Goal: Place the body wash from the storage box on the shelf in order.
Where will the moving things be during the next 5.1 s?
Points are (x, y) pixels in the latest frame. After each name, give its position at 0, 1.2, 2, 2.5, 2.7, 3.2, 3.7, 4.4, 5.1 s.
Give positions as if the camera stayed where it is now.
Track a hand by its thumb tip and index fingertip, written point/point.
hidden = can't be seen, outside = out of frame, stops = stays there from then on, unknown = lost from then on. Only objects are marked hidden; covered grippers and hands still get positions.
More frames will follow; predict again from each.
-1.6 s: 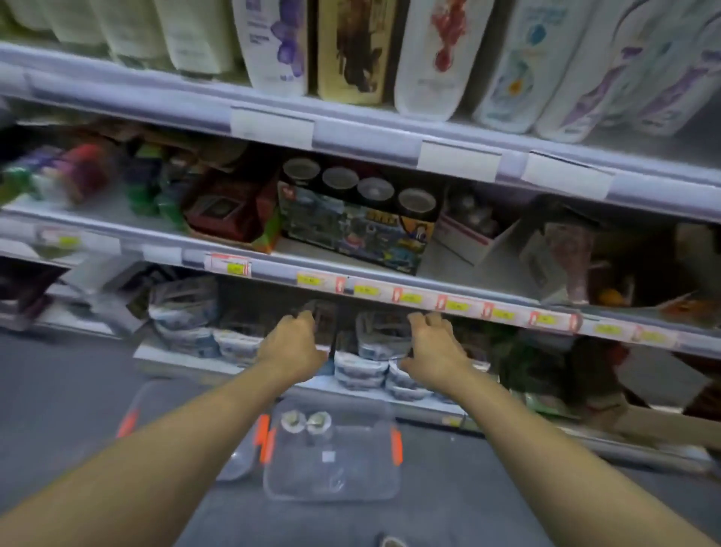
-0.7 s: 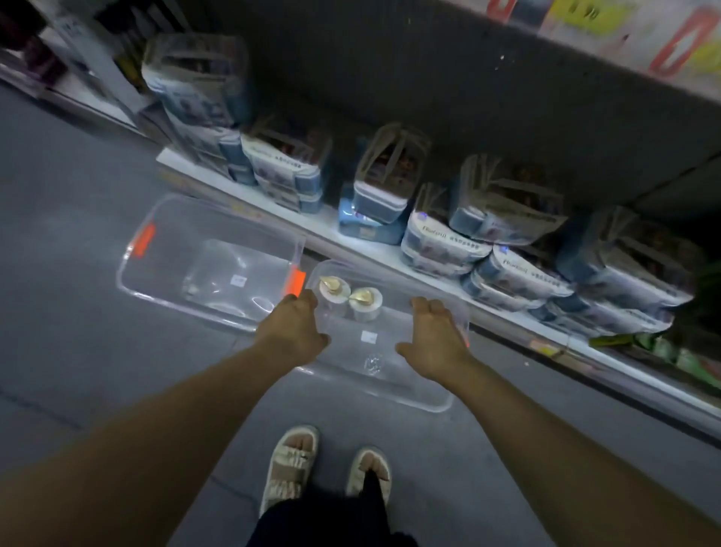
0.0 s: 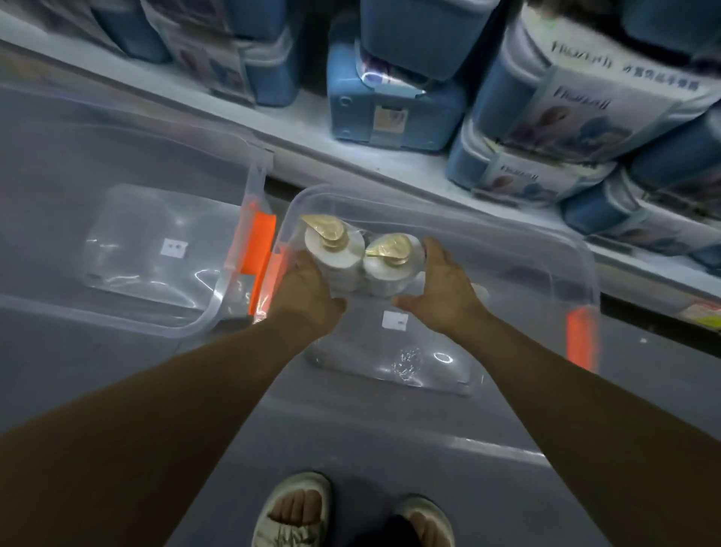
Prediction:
twin pack of white body wash pump bottles: (363, 262) (421, 274) hidden hidden hidden hidden hidden hidden hidden
left hand: (344, 296)/(308, 254) (400, 284)/(373, 233) outside/(499, 93) unknown
right hand: (389, 299)/(413, 243) (427, 288)/(449, 246) outside unknown

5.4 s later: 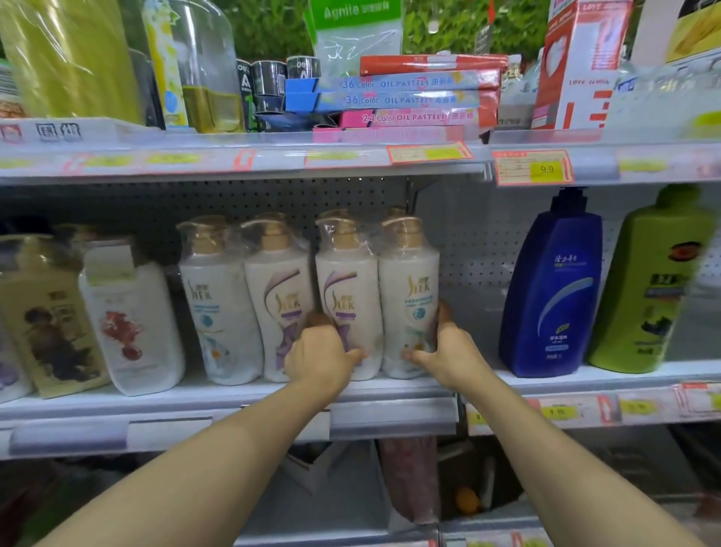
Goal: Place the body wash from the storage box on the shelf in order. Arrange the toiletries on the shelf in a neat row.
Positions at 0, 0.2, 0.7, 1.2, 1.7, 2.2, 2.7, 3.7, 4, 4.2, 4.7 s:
left hand: (365, 345)/(328, 341) (363, 345)/(324, 331) (342, 356)/(323, 334) (270, 383)/(248, 350) (20, 452)/outside outside outside outside outside outside outside
right hand: (405, 353)/(423, 314) (403, 362)/(427, 339) (410, 367)/(432, 331) (323, 401)/(343, 347) (112, 459)/(143, 390) outside outside outside outside outside outside

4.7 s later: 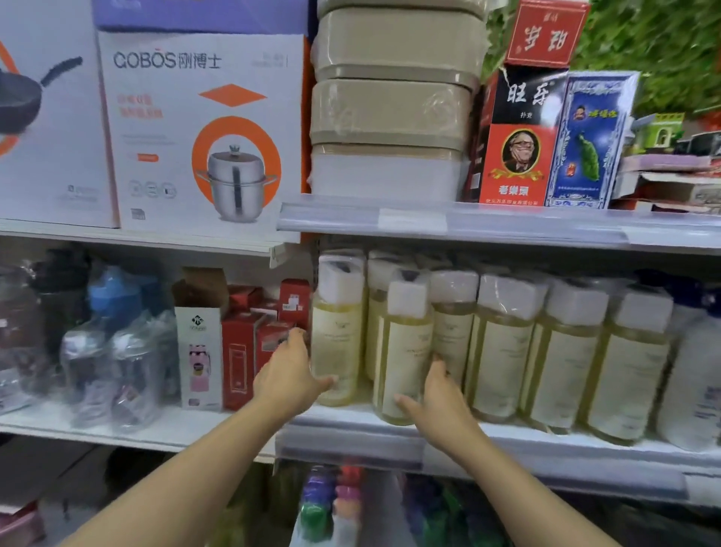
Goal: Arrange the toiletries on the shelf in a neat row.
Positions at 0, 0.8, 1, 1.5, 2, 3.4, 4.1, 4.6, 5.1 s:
yellow bottle with white cap: (337, 330) (339, 335) (339, 334) (340, 332) (339, 332) (344, 301) stops
yellow bottle with white cap: (404, 351) (390, 342) (387, 340) (384, 337) (377, 336) (449, 332) stops
yellow bottle with white cap: (452, 330) (452, 330) (452, 330) (452, 330) (452, 330) (452, 330) (451, 345) (442, 347) (445, 342)
left hand: (339, 374)/(308, 334) (344, 373)/(328, 329) (344, 378)/(329, 329) (344, 377)/(329, 329) (344, 376)/(326, 332) (510, 332)/(499, 260) (515, 340)/(493, 273) (468, 333)/(460, 283) (477, 325)/(468, 279)
right hand: (394, 393)/(421, 359) (374, 383)/(405, 354) (369, 378)/(407, 350) (373, 382)/(408, 351) (380, 383)/(416, 359) (581, 380)/(655, 349) (573, 378)/(620, 364) (561, 396)/(630, 364) (559, 393)/(626, 356)

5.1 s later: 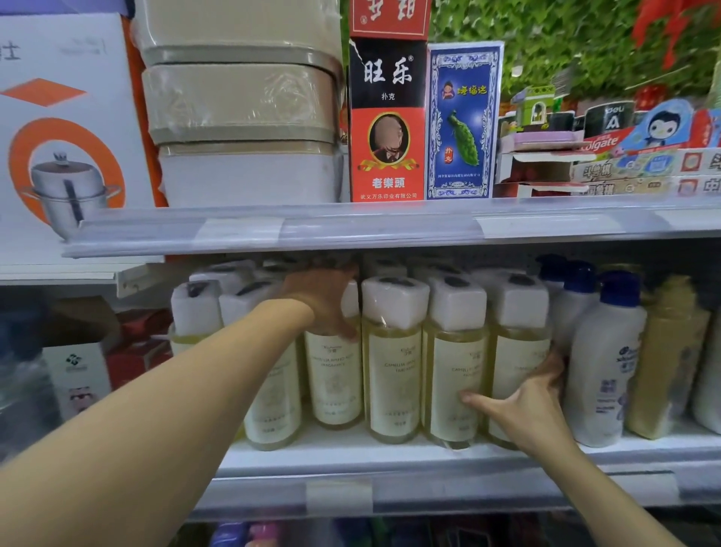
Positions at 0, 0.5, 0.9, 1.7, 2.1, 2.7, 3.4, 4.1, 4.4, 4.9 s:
yellow bottle with white cap: (519, 359) (517, 358) (515, 356) (511, 355) (509, 357) (510, 359) (507, 358) (503, 351) stops
left hand: (359, 338)/(353, 285) (359, 307)/(354, 272) (353, 303)/(350, 275) (401, 340)/(401, 273) (414, 341)/(402, 265) (453, 333)/(441, 279) (442, 349)/(429, 268) (408, 323)/(390, 269) (408, 314)/(384, 269) (412, 302)/(385, 273)
right hand: (452, 402)/(523, 350) (446, 404)/(514, 353) (447, 403)/(505, 358) (448, 398)/(507, 362) (450, 408)/(518, 359) (479, 404)/(526, 362) (484, 414)/(531, 366) (453, 411)/(519, 372) (436, 399)/(527, 360) (433, 395)/(526, 361)

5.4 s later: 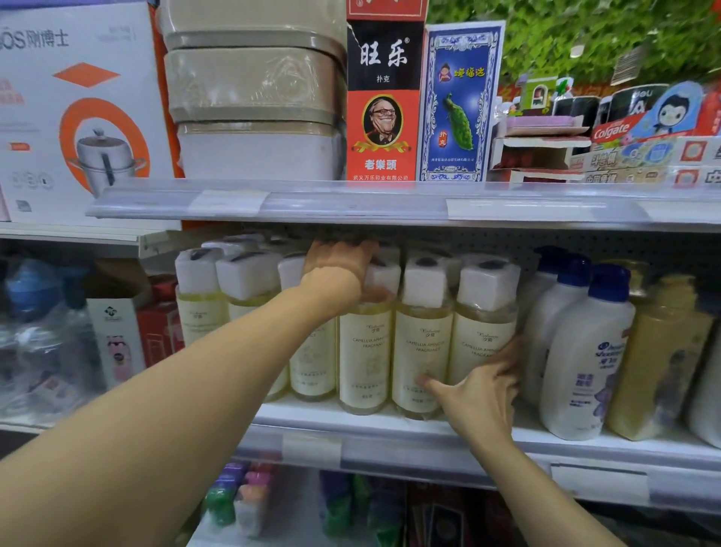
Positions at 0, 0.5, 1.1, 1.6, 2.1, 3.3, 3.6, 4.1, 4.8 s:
yellow bottle with white cap: (202, 302) (202, 302) (202, 302) (202, 302) (202, 302) (216, 320) (213, 319) (200, 322) (200, 322)
left hand: (391, 289)/(372, 250) (383, 304)/(371, 251) (267, 301)/(266, 232) (249, 313)/(252, 240) (247, 311)/(252, 239) (222, 370)/(191, 331) (220, 369)/(191, 332) (267, 372)/(244, 345) (366, 368)/(350, 341)
right hand: (411, 377)/(509, 346) (420, 380)/(510, 349) (322, 364)/(368, 319) (283, 278)/(306, 232) (286, 267)/(306, 247) (254, 368)/(282, 355) (251, 368)/(280, 356) (330, 377)/(351, 371) (433, 375)/(481, 368)

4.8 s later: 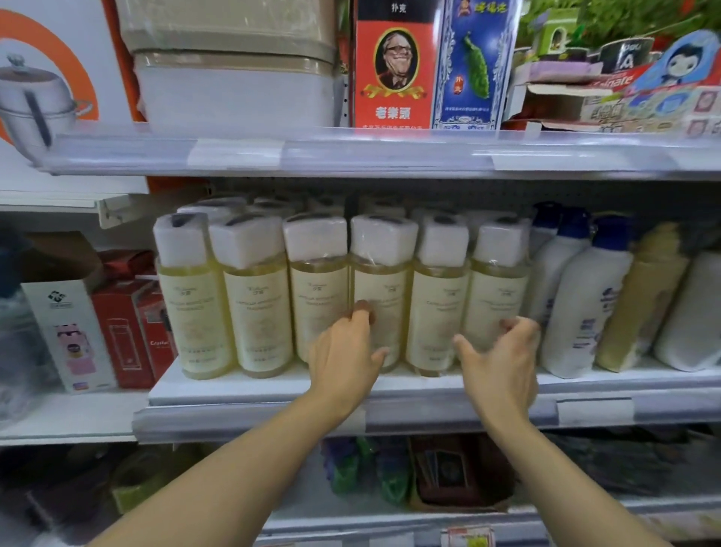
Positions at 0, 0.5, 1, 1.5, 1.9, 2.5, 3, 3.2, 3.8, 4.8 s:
left hand: (391, 332)/(370, 307) (440, 338)/(409, 333) (435, 334)/(413, 319) (439, 330)/(411, 302) (432, 334)/(406, 332) (382, 357)/(352, 336) (450, 354)/(426, 321) (518, 347)/(491, 310) (590, 348)/(553, 321) (580, 336)/(544, 316)
right hand: (456, 333)/(502, 322) (477, 340)/(506, 337) (468, 341)/(502, 330) (474, 344)/(504, 334) (477, 346)/(504, 333) (442, 377)/(464, 330) (520, 378)/(541, 324) (566, 374)/(581, 320) (635, 359)/(633, 321) (571, 360)/(557, 340)

